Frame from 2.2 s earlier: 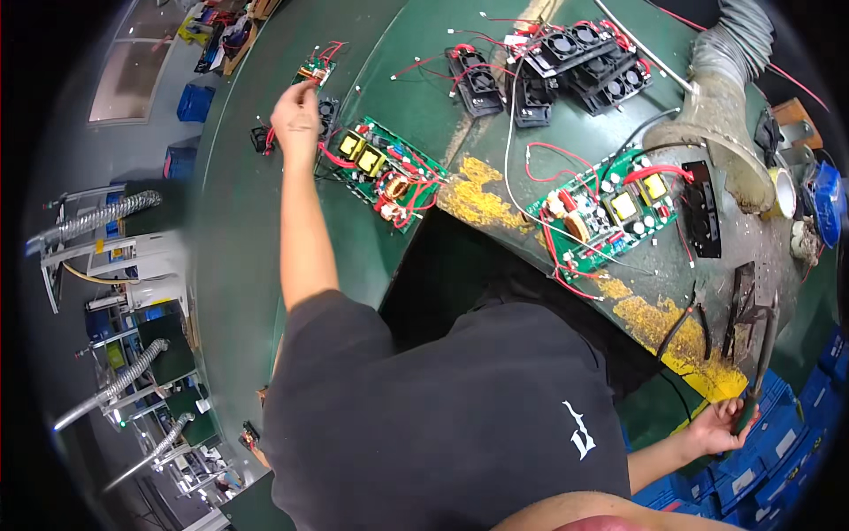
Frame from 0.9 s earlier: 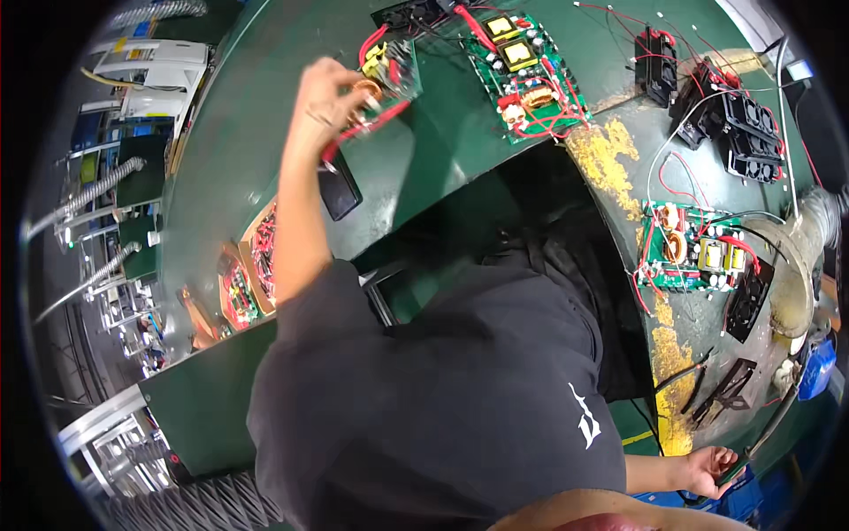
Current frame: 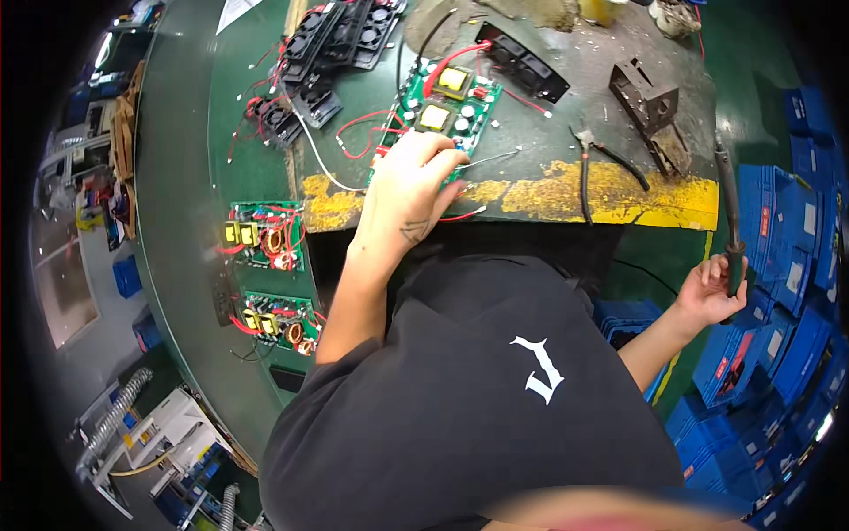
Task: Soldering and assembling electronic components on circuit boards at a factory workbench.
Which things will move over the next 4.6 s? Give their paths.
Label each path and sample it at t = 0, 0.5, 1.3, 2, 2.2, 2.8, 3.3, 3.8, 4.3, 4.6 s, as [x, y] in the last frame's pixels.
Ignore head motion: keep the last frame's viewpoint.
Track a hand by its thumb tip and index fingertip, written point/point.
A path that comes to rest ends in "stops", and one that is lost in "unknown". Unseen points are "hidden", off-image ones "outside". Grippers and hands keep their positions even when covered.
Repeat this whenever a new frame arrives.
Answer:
green-handled soldering iron: [732, 223] [698, 209] [711, 244] [694, 235] [696, 242] [697, 240] [692, 242] [691, 239] [688, 230] [684, 234]
black dual-fan panel: [523, 64] [523, 64] [523, 64] [514, 54] [513, 46] [519, 52] [515, 47] [520, 55] [537, 59] [530, 58]
left hand: [456, 183]/[462, 159] [419, 105]/[416, 92] [448, 61]/[432, 55] [452, 52]/[439, 48] [459, 49]/[436, 44] [452, 60]/[456, 49] [445, 62]/[457, 50] [449, 69]/[463, 60] [503, 74]/[534, 66] [498, 73]/[515, 64]
right hand: [745, 288]/[742, 257] [729, 262]/[723, 235] [728, 304]/[728, 277] [714, 299]/[713, 270] [715, 304]/[715, 275] [715, 304]/[715, 275] [713, 307]/[712, 275] [713, 307]/[713, 273] [714, 294]/[710, 260] [712, 300]/[708, 265]

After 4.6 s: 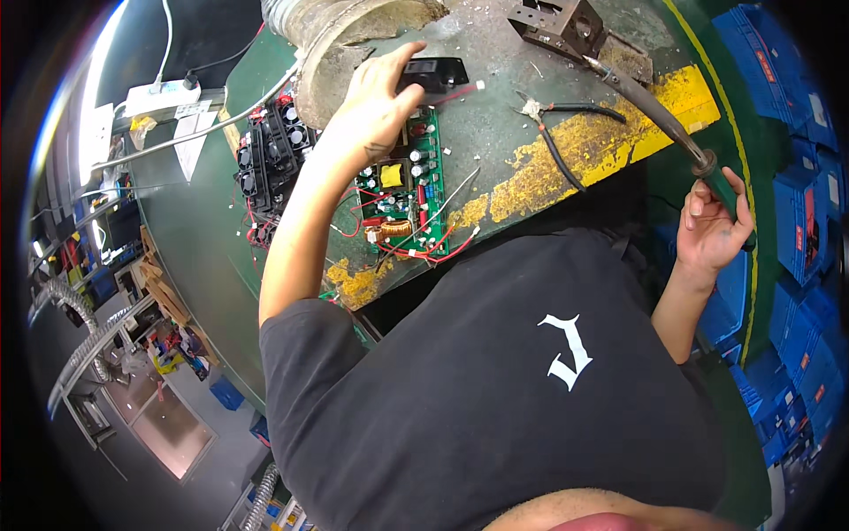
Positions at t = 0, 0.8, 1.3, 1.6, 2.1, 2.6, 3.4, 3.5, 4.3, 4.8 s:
green-handled soldering iron: [685, 142] [624, 169] [626, 180] [623, 179] [611, 170] [626, 166] [581, 183] [561, 183] [532, 173] [509, 182]
black dual-fan panel: [422, 74] [404, 70] [428, 92] [429, 90] [404, 71] [401, 104] [408, 108] [407, 99] [406, 102] [402, 105]
left hand: [412, 101]/[422, 81] [389, 95]/[390, 82] [411, 107]/[416, 102] [423, 121]/[424, 115] [381, 100]/[385, 89] [384, 121]/[388, 110] [412, 156]/[391, 145] [423, 130]/[405, 124] [416, 139]/[396, 137] [419, 144]/[396, 141]
right hand: [745, 200]/[724, 164] [700, 213]/[672, 181] [695, 226]/[669, 194] [689, 223]/[666, 193] [681, 216]/[652, 182] [693, 217]/[666, 180] [658, 235]/[628, 196] [638, 239]/[609, 200] [606, 222]/[577, 186] [558, 246]/[544, 217]

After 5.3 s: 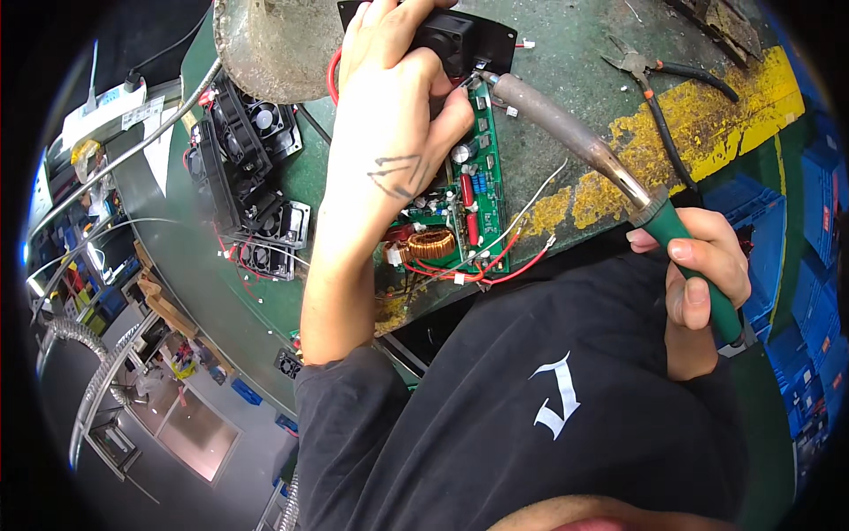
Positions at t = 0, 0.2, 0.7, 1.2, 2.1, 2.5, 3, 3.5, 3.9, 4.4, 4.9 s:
green-handled soldering iron: [621, 175] [621, 178] [621, 173] [621, 175] [620, 176] [613, 180] [620, 182] [657, 186] [694, 168] [696, 163] [708, 165]
right hand: [694, 293]/[675, 237] [697, 299]/[680, 237] [698, 293]/[679, 234] [697, 294]/[677, 238] [698, 291]/[674, 236] [687, 296]/[666, 249] [691, 301]/[668, 249] [737, 299]/[713, 244] [774, 273]/[751, 219] [776, 265]/[751, 211] [780, 268]/[758, 211]

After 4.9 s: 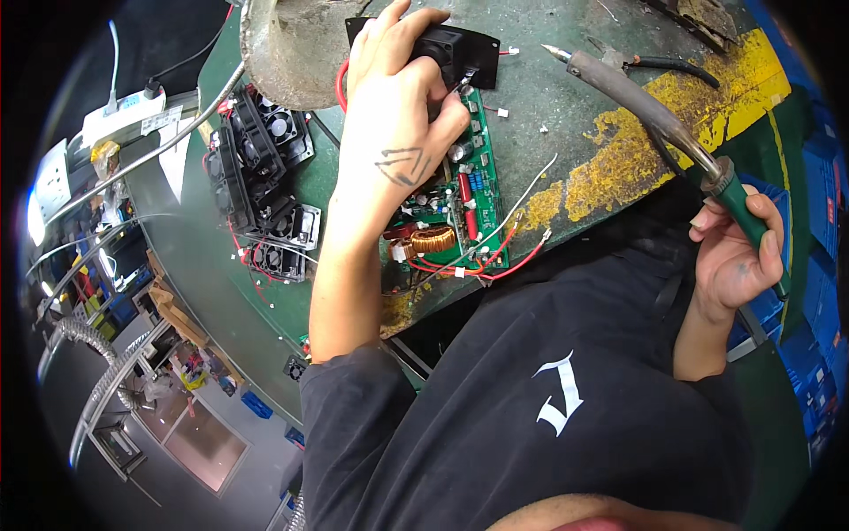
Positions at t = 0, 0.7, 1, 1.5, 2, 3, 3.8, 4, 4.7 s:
green-handled soldering iron: [695, 151] [711, 149] [712, 151] [716, 156] [707, 155] [630, 153] stops
left hand: [456, 98]/[434, 92] [315, 136]/[302, 126] [332, 161]/[321, 151] [409, 87]/[407, 56] [440, 89]/[414, 27] [439, 99]/[423, 32] [445, 103]/[430, 35] stops
right hand: [777, 245]/[748, 189] [783, 238]/[758, 186] [783, 241]/[760, 189] [785, 246]/[762, 193] [783, 243]/[756, 189] [722, 232]/[683, 182] [720, 235]/[684, 185] [722, 240]/[685, 190] [721, 242]/[683, 193]

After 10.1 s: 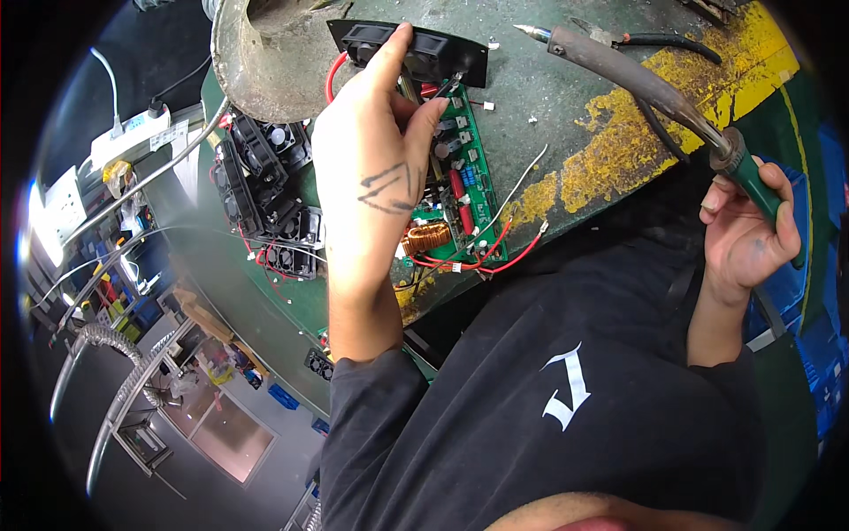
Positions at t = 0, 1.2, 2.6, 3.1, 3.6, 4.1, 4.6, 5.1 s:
green-handled soldering iron: [704, 130] [740, 125] outside outside [629, 1] [685, 45] [706, 81] [746, 93]
green circuit board with yellow transformers: [430, 171] [418, 179] [349, 443] [387, 423] [385, 460] [385, 460] [385, 460] hidden
green circuit board with yellow transformers: hidden [360, 346] [360, 346] [360, 346] [360, 346] [360, 346] [360, 344] [310, 453]
black dual-fan panel: [409, 53] [408, 44] [322, 440] [354, 426] [359, 458] [359, 458] [359, 458] hidden
left hand: [436, 104]/[414, 30] [373, 158]/[361, 150] [329, 437]/[327, 436] [377, 436]/[377, 439] [351, 440]/[348, 439] [362, 377]/[372, 376] [369, 346]/[358, 350] [303, 515]/[278, 492]
right hand: [792, 217]/[761, 162] [805, 212]/[786, 167] unknown

